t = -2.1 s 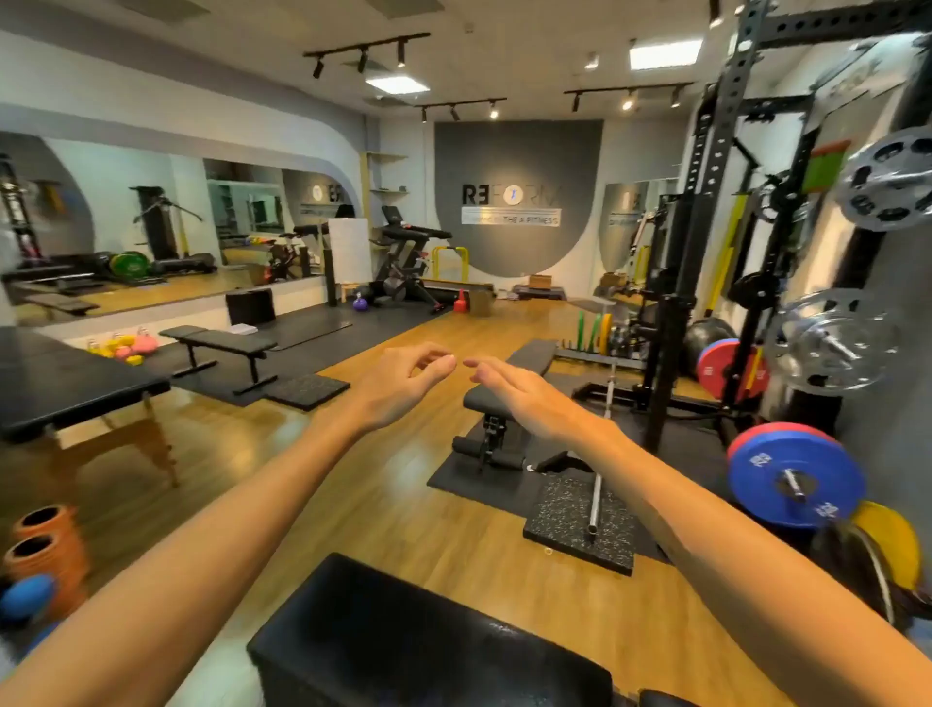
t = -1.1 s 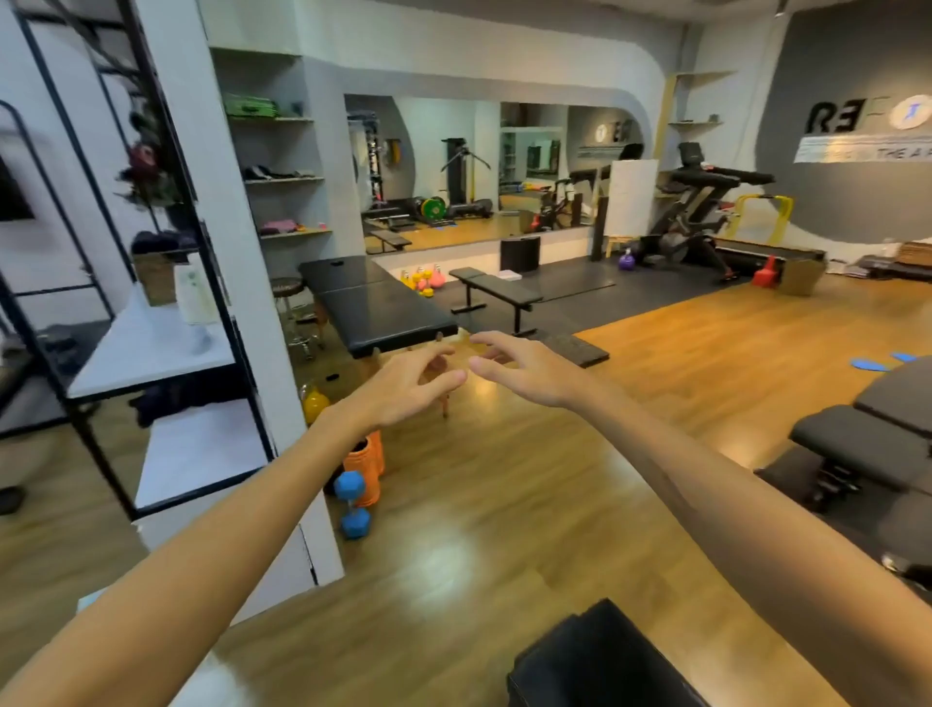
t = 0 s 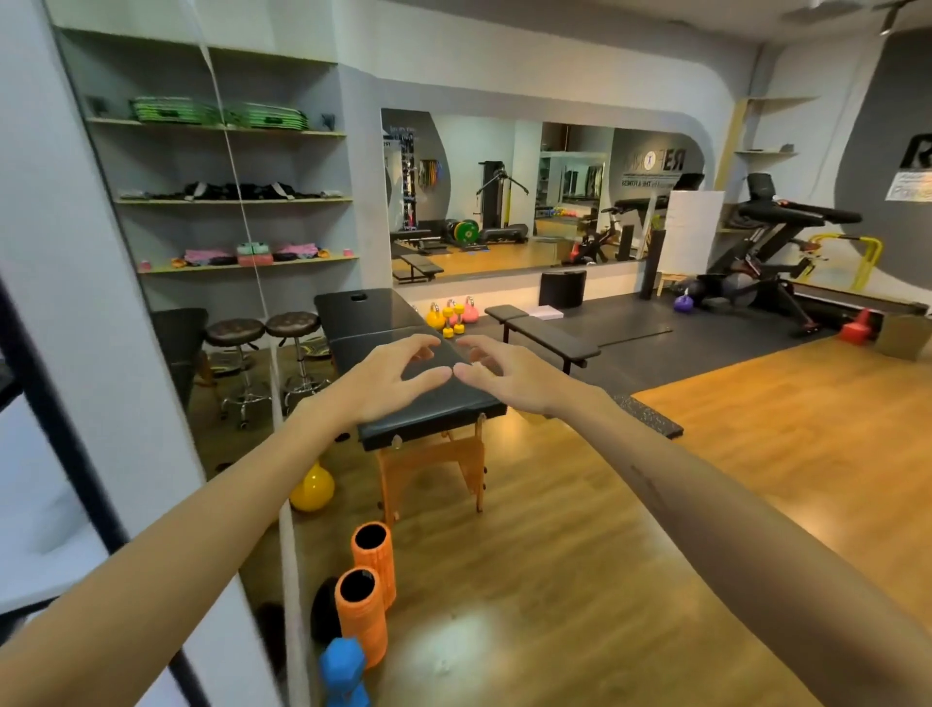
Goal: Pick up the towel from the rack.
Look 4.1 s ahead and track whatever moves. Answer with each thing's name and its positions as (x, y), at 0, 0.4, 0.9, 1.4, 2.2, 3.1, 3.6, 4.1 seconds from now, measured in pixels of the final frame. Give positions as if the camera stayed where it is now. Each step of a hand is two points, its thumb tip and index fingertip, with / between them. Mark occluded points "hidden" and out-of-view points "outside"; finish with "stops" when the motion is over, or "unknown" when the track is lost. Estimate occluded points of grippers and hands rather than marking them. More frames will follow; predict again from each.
left hand: (451, 366)/(441, 337) (479, 292)/(469, 276) (476, 265)/(472, 253) (481, 254)/(477, 251) (475, 250)/(464, 244) (469, 228)/(457, 224) (444, 235)/(436, 231) (426, 237)/(418, 233)
right hand: (454, 365)/(456, 338) (481, 293)/(478, 281) (481, 263)/(479, 258) (483, 252)/(481, 247) (473, 253)/(467, 248) (467, 233)/(459, 227) (443, 237)/(436, 234) (424, 240)/(418, 238)

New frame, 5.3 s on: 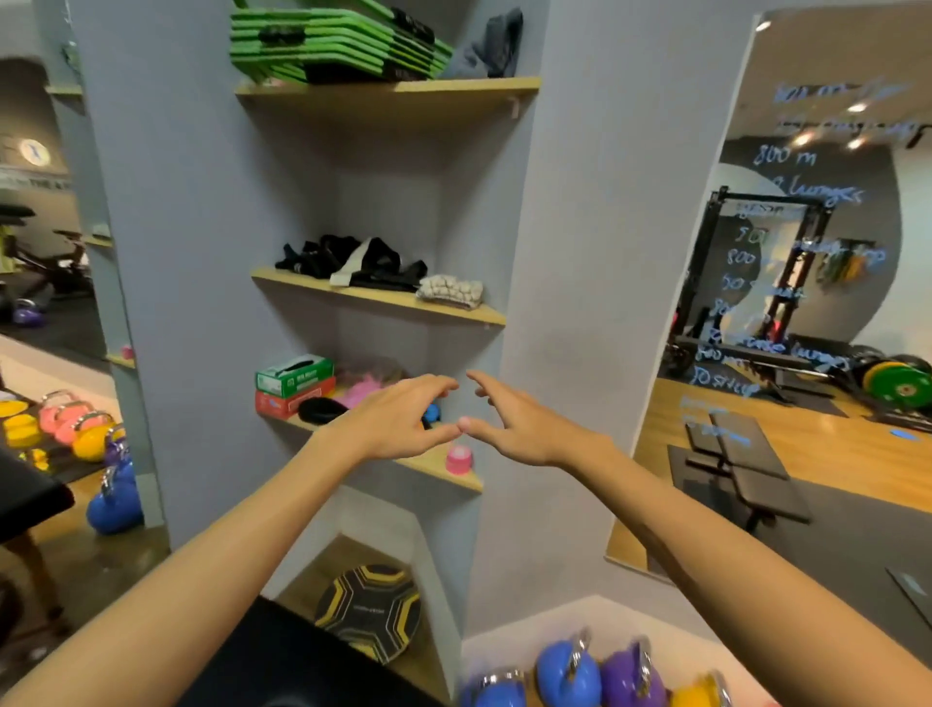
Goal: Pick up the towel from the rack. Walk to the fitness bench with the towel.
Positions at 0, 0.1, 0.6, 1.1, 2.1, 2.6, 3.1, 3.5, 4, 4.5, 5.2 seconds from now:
beige diamond-patterned towel: (450, 290) (450, 290) (450, 290) (451, 288) (443, 284) (426, 313) (347, 397) (137, 622) hidden hidden hidden
left hand: (468, 424)/(456, 380) (476, 386)/(464, 346) (480, 265)/(462, 239) (444, 292)/(453, 267) (432, 282)/(433, 274) (433, 291)/(422, 286) (330, 355)/(328, 371) (25, 626)/(32, 638) unknown
right hand: (456, 419)/(468, 368) (464, 382)/(473, 336) (474, 281)/(479, 244) (456, 297)/(457, 272) (442, 281)/(456, 271) (448, 272)/(440, 283) (356, 342)/(363, 346) (112, 548)/(129, 526) unknown

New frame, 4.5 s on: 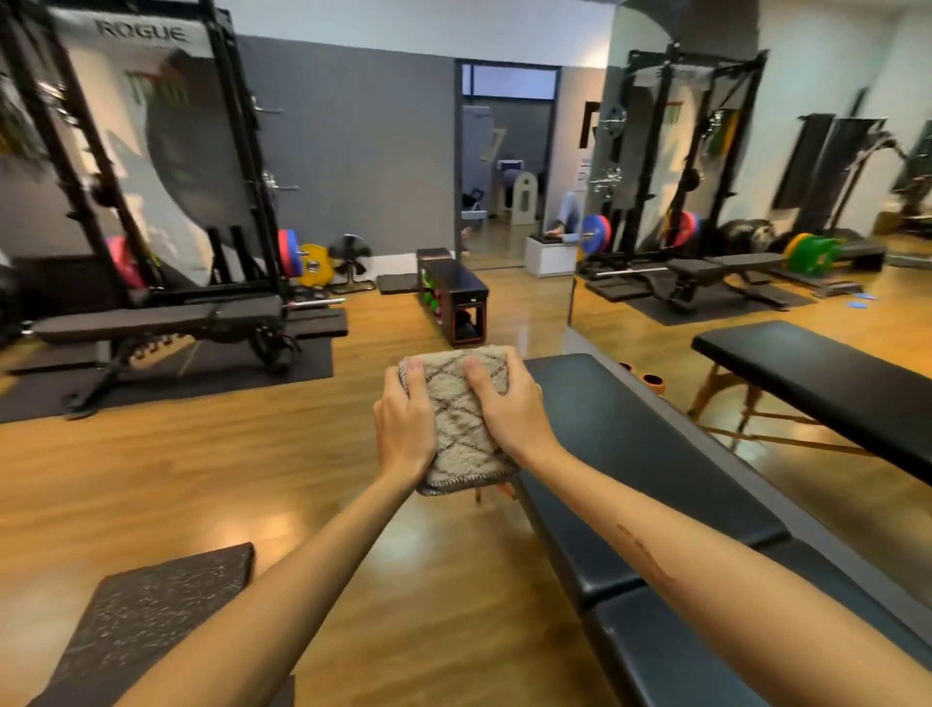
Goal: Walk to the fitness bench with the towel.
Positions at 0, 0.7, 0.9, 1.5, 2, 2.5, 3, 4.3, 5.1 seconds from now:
beige diamond-patterned towel: (460, 418) (433, 319) (418, 297) (398, 256) (399, 235) (396, 222) (415, 235) (448, 212) (472, 206)
left hand: (406, 359)/(421, 373) (402, 281)/(405, 298) (389, 262)/(393, 277) (377, 229)/(380, 242) (382, 212)/(385, 222) (383, 201)/(386, 209) (406, 216)/(407, 223) (439, 200)/(440, 205) (464, 195)/(465, 200)
right hand: (468, 359)/(475, 366) (436, 280)/(438, 286) (420, 261)/(423, 267) (400, 229)/(402, 235) (401, 213)/(402, 219) (399, 203)/(402, 208) (419, 220)/(421, 225) (448, 201)/(448, 205) (470, 196)/(470, 201)

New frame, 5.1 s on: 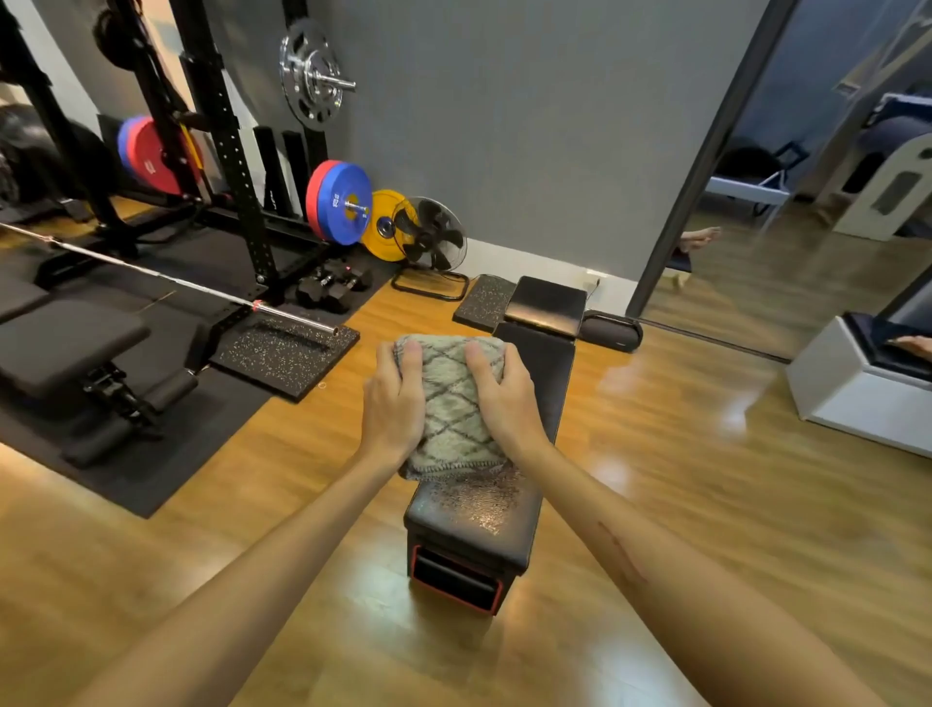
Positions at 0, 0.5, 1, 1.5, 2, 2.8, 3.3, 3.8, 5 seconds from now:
beige diamond-patterned towel: (451, 405) (600, 359) (675, 306) (683, 251) (693, 223) (633, 187) (645, 177) (635, 189) (574, 304)
left hand: (413, 343)/(418, 362) (569, 308)/(567, 325) (648, 266)/(644, 283) (664, 219)/(662, 234) (664, 205)/(657, 211) (617, 177)/(598, 184) (645, 166)/(634, 159) (635, 175)/(617, 175) (555, 309)/(542, 311)
right hand: (470, 346)/(473, 360) (611, 306)/(601, 319) (680, 261)/(670, 271) (685, 214)/(672, 225) (701, 190)/(690, 203) (647, 163)/(617, 179) (645, 163)/(629, 175) (633, 172)/(618, 188) (584, 311)/(563, 302)

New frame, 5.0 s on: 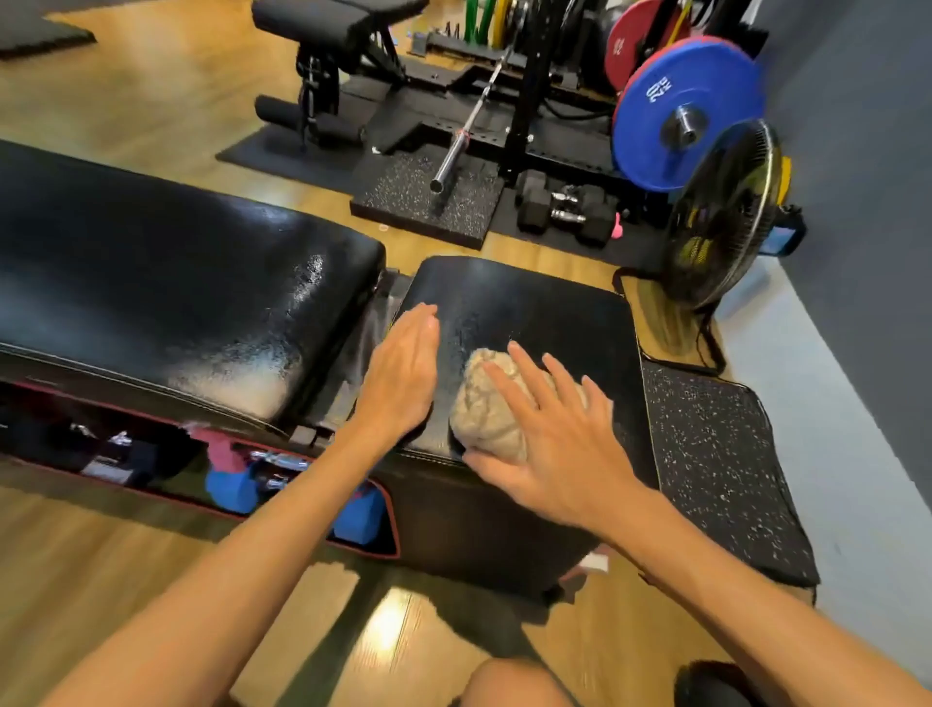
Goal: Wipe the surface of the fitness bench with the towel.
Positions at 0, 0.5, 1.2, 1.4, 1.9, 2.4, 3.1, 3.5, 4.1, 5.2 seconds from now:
beige diamond-patterned towel: (498, 407) (559, 382) (570, 312) (561, 364) (585, 285) (532, 282) (494, 433) (559, 216) (439, 321) (483, 251)
left hand: (429, 323)/(430, 308) (429, 318)/(435, 340) (400, 319)/(413, 346) (406, 319)/(407, 348) (407, 308)/(423, 333) (364, 330)/(381, 341) (381, 314)/(391, 330) (366, 327)/(376, 331) (363, 314)/(378, 325) (346, 321)/(385, 331)
right hand: (465, 450)/(490, 362) (543, 370)/(540, 306) (539, 336)/(558, 296) (532, 396)/(542, 337) (566, 251)/(561, 252) (499, 294)/(528, 270) (489, 448)/(455, 424) (533, 195)/(549, 176) (399, 358)/(406, 312) (454, 230)/(462, 252)

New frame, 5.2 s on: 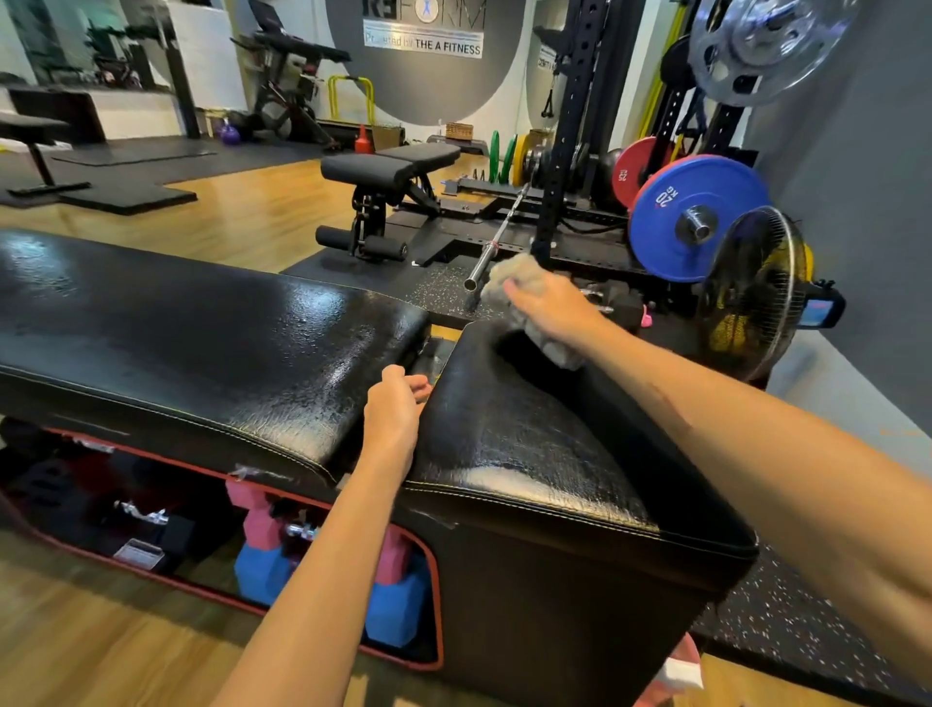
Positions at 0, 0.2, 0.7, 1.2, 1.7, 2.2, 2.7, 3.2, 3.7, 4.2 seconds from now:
beige diamond-patterned towel: (527, 303) (487, 325) (462, 415) (490, 449) (667, 319) (703, 473) (496, 443) (592, 328) (583, 366) (574, 453)
left hand: (398, 370)/(433, 382) (396, 369)/(423, 379) (377, 365)/(408, 375) (419, 358)/(431, 373) (447, 366)/(461, 389) (452, 351)/(448, 360) (423, 354)/(449, 373) (424, 353)/(453, 365) (428, 348)/(455, 364) (446, 347)/(462, 367)
right hand: (499, 284)/(506, 307) (440, 345)/(460, 327) (428, 471)/(421, 405) (474, 510)/(442, 442) (651, 322)/(639, 329) (666, 511)/(649, 424) (412, 461)/(432, 393) (603, 253)/(587, 292) (542, 385)/(564, 358) (590, 472)/(536, 447)

